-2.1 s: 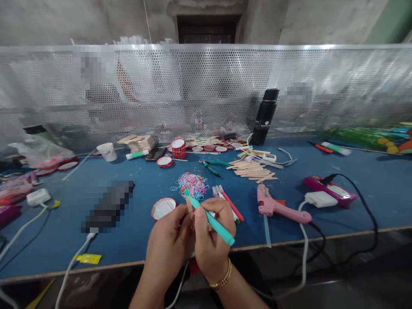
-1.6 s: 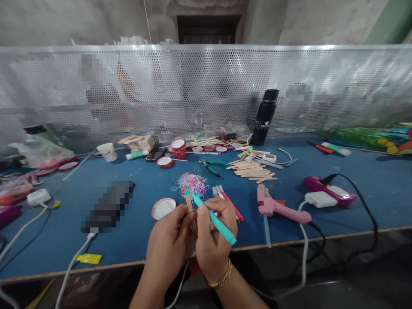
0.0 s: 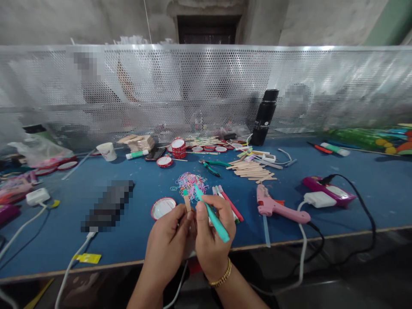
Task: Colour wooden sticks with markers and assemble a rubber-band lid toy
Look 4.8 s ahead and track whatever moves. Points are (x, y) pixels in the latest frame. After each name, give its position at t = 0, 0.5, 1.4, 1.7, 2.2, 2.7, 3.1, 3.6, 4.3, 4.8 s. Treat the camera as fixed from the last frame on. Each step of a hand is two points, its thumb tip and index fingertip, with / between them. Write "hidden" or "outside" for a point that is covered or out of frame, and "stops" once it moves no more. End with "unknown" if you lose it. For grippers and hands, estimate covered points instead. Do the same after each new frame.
right hand: (203, 204)/(201, 202) (206, 210)/(201, 204) (207, 202)/(206, 200) (209, 204)/(206, 202) (210, 205)/(207, 213) (208, 206)/(205, 212) (208, 207)/(206, 212) (209, 207)/(207, 210) stops

